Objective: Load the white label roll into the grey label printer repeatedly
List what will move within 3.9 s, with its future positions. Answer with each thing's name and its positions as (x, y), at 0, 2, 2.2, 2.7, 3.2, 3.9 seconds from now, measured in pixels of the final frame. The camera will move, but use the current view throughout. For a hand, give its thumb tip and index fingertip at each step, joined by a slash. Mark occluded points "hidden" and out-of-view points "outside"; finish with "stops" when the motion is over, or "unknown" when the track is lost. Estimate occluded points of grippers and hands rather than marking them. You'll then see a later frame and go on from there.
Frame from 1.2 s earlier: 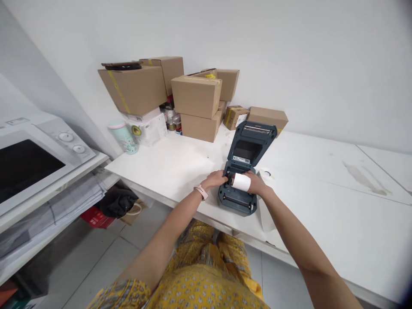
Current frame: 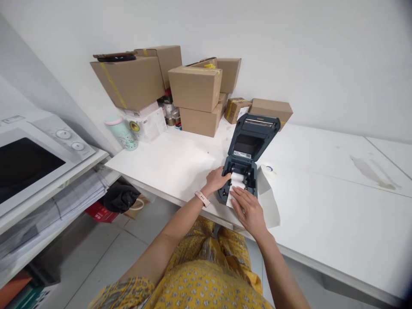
grey label printer: (242, 168) (242, 180) stops
right hand: (233, 201)/(229, 192) (248, 206)/(248, 190) (252, 207)/(248, 191) (252, 207)/(248, 191) (250, 208)/(249, 192) (246, 192)/(242, 185)

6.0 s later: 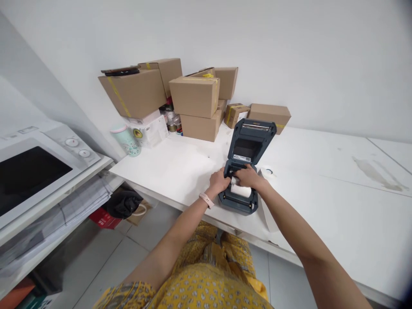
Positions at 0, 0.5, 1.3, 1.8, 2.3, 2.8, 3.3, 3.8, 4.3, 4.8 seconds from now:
small white label roll: (237, 181) (302, 188) (293, 202) stops
large white label roll: (268, 174) (268, 174) (268, 174) (268, 175) (253, 175) (238, 175) stops
left hand: (228, 179)/(228, 170) (225, 178)/(229, 169) (225, 178)/(228, 168) (225, 178)/(228, 169) (225, 178)/(228, 169) (225, 178)/(227, 168) (225, 178)/(227, 169) (225, 178)/(227, 169) (225, 178)/(227, 169) (235, 184)/(229, 173)
right hand: (236, 178)/(237, 179) (289, 190)/(291, 181) (303, 199)/(304, 190) (265, 180)/(267, 166) unknown

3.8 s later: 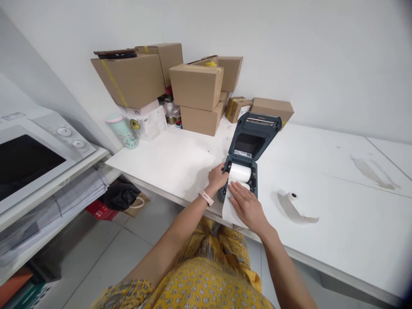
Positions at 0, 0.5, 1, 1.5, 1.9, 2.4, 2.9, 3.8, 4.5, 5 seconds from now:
grey label printer: (242, 165) (243, 165) (242, 164) (242, 165) (243, 165) (242, 174) stops
left hand: (225, 173)/(228, 164) (226, 173)/(228, 164) (236, 179)/(230, 168) (234, 189)/(226, 173) (232, 195)/(224, 177) (231, 204)/(218, 181) (266, 181)/(271, 168) (223, 202)/(225, 207) (234, 208)/(228, 216) (229, 205)/(223, 215)
right hand: (231, 198)/(227, 184) (227, 199)/(226, 182) (228, 201)/(227, 184) (265, 171)/(265, 159) (271, 108)/(260, 115) (245, 193)/(242, 181) (247, 200)/(243, 188) (252, 210)/(253, 193) (245, 194)/(241, 183) (245, 191)/(241, 184)

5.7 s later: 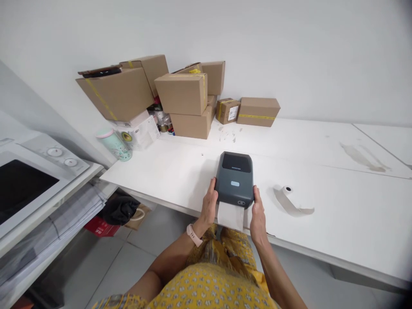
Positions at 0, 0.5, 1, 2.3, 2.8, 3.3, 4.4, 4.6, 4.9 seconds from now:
grey label printer: (235, 179) (235, 174) (235, 164) stops
small white label roll: (287, 192) (287, 192) hidden hidden (289, 192) (249, 177) (229, 178) stops
large white label roll: (233, 173) (233, 173) (233, 173) (268, 176) stops
left hand: (215, 190)/(213, 178) (214, 163)/(212, 154) (222, 176)/(220, 167) (219, 175)/(221, 172) stops
right hand: (255, 203)/(256, 187) (261, 158)/(269, 140) (265, 118)/(269, 110) (266, 180)/(268, 168) (289, 192)/(285, 185) (251, 178)/(246, 171) (228, 193)/(225, 185) (227, 202)/(224, 191) (226, 205)/(226, 193)

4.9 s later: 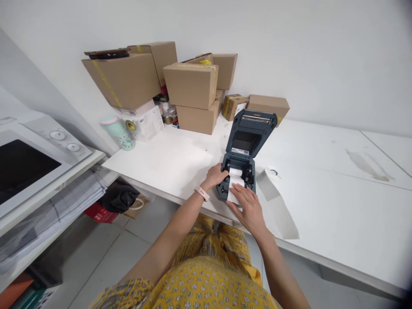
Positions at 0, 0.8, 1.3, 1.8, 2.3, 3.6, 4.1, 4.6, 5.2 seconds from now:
grey label printer: (239, 162) (239, 162) (240, 162) (240, 164) (241, 163) (242, 172) (239, 176) (240, 174) (241, 177)
left hand: (226, 172)/(226, 170) (228, 172)/(225, 169) (233, 176)/(223, 163) (232, 196)/(218, 172) (240, 194)/(241, 194) (234, 202)/(238, 203) (232, 204)/(236, 204) (238, 207)/(237, 196) (235, 200)/(235, 209)
right hand: (229, 202)/(229, 190) (229, 203)/(229, 190) (229, 203)/(228, 191) (284, 118)/(284, 111) (249, 161)/(245, 158) (275, 140)/(262, 136) (247, 201)/(244, 190) (256, 202)/(246, 189) (259, 212)/(260, 196)

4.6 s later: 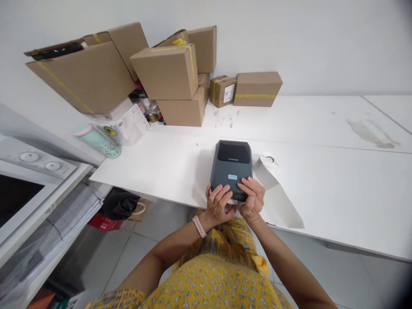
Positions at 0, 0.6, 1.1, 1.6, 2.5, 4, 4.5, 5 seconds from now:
grey label printer: (232, 170) (232, 174) (232, 171) (231, 171) (232, 160) (233, 156) stops
left hand: (234, 205)/(232, 195) (230, 200)/(231, 209) (221, 201)/(226, 215) (203, 188)/(206, 180) (216, 168)/(213, 160) (215, 168)/(219, 161) stops
right hand: (252, 199)/(240, 186) (256, 210)/(255, 193) (242, 192)/(233, 180) (239, 186)/(231, 181) (249, 123)/(280, 97) (292, 176)/(293, 170) (270, 170)/(274, 151) (251, 171)/(247, 156)

